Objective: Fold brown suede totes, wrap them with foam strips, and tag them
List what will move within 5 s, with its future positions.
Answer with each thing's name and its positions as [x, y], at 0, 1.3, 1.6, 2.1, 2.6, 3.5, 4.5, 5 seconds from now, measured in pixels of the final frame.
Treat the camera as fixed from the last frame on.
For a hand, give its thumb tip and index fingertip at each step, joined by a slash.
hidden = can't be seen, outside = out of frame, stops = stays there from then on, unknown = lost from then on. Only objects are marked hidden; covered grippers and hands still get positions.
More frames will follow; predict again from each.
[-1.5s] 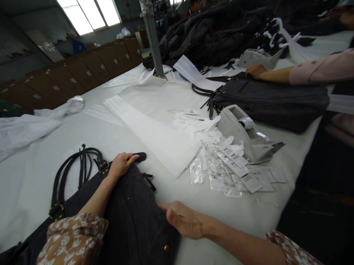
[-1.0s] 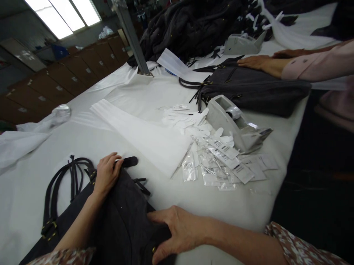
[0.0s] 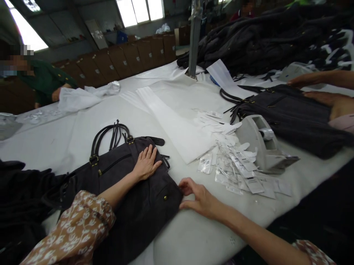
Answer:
dark brown suede tote bag: [122, 199] [102, 216] [99, 219] [88, 216] [80, 201] [64, 211] [87, 218] [92, 209]
left hand: [161, 161]/[157, 148] [143, 262]/[128, 222] [135, 260]/[124, 233] [3, 258]/[31, 238] [44, 231]/[45, 223] [15, 244]/[44, 214] outside outside
right hand: [180, 205]/[176, 187] [163, 213]/[153, 202] [160, 218]/[151, 203] [55, 209]/[64, 210] [56, 196]/[68, 189] [51, 187]/[60, 192] outside/[69, 256] [95, 242]/[93, 241]

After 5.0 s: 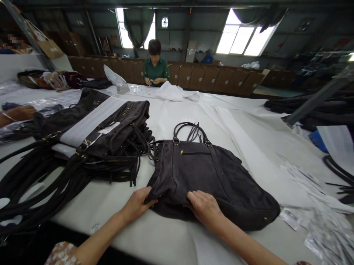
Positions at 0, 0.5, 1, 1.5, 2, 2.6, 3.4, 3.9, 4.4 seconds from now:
dark brown suede tote bag: [199, 180] [202, 181] [204, 189] [203, 187] [207, 186] [202, 183] [210, 180] [224, 180] [225, 180]
left hand: [156, 200]/[158, 194] [161, 177]/[159, 178] [170, 217]/[184, 196] [168, 198]/[167, 195] [176, 201]/[181, 197] [188, 207]/[188, 211] [220, 211]/[236, 203] [214, 206]/[236, 201] [226, 214]/[242, 204]
right hand: [186, 203]/[191, 203] [186, 205]/[192, 202] [266, 250]/[258, 209] [256, 218]/[263, 217] [252, 226]/[252, 208] [242, 210]/[237, 210] [304, 220]/[294, 209] [298, 199]/[270, 203] [278, 232]/[274, 228]

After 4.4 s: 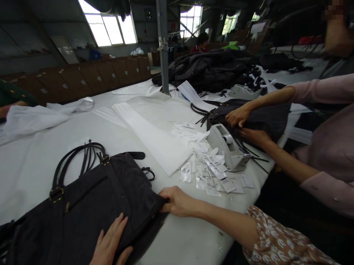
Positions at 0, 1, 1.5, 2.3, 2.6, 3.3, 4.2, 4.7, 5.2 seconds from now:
dark brown suede tote bag: [88, 217] [89, 232] [84, 234] [78, 231] [69, 245] [71, 238] [70, 240] [73, 235] [72, 238]
left hand: [122, 242]/[125, 218] [138, 226]/[149, 196] [108, 251]/[128, 215] outside outside outside outside outside/[113, 252] outside/[90, 243]
right hand: [160, 212]/[158, 210] [154, 195]/[142, 190] [152, 202]/[147, 206] [149, 210]/[142, 207] [141, 212]/[135, 214] [144, 225]/[137, 204] [142, 212]/[141, 205] [140, 218]/[136, 204] [145, 223]/[139, 204]

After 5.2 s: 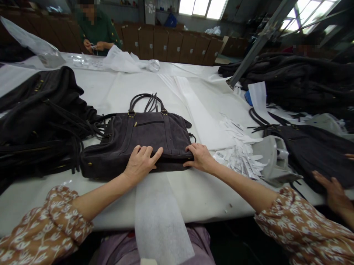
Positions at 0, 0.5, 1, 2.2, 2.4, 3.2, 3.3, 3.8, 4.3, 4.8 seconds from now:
dark brown suede tote bag: [148, 141] [148, 142] [148, 142] [149, 134] [144, 134] [132, 133] [129, 131] [125, 126] [130, 125] [128, 124]
left hand: [156, 162]/[160, 149] [152, 160]/[152, 162] [154, 168]/[178, 165] [146, 157]/[158, 152] [111, 165]/[116, 145] [86, 157]/[86, 155] [81, 155]/[80, 154] [100, 142]/[98, 142] [108, 134]/[111, 131] [103, 121]/[107, 125]
right hand: [185, 165]/[187, 152] [189, 164]/[185, 159] [194, 163]/[189, 156] [130, 117]/[129, 115] [120, 124]/[119, 122] [113, 163]/[97, 156] [114, 163]/[98, 157] [111, 165]/[99, 156] [107, 165]/[102, 156] [105, 158]/[102, 156]

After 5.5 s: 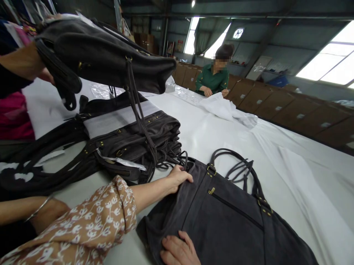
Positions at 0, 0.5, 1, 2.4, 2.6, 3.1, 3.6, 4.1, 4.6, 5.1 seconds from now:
dark brown suede tote bag: [227, 232] [226, 226] [224, 228] [229, 253] [231, 257] [232, 252] [243, 254] outside [233, 251] [233, 259]
left hand: [193, 181]/[189, 170] [190, 169]/[191, 165] [194, 176]/[187, 163] [172, 229]/[162, 223] [171, 214]/[171, 206] [149, 227]/[166, 191] [148, 224]/[184, 231] [155, 219]/[164, 224] [132, 223]/[155, 217] outside/[199, 241]

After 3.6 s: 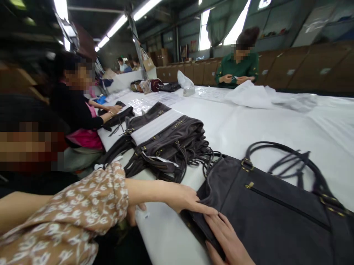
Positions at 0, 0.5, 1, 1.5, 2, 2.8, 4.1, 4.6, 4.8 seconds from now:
dark brown suede tote bag: [279, 232] [283, 249] [275, 237] [273, 242] [277, 256] [271, 263] [277, 261] outside [273, 263]
left hand: [186, 205]/[217, 211] [192, 204]/[200, 208] [174, 209]/[191, 205] outside/[234, 224] [213, 257]/[225, 222] [211, 255]/[222, 233] [198, 210]/[199, 196] [189, 217]/[207, 218] [192, 226]/[201, 233]
right hand: [209, 240]/[204, 215] [213, 244]/[202, 217] [205, 244]/[190, 224] [203, 250]/[193, 230] outside/[216, 241] outside outside outside outside

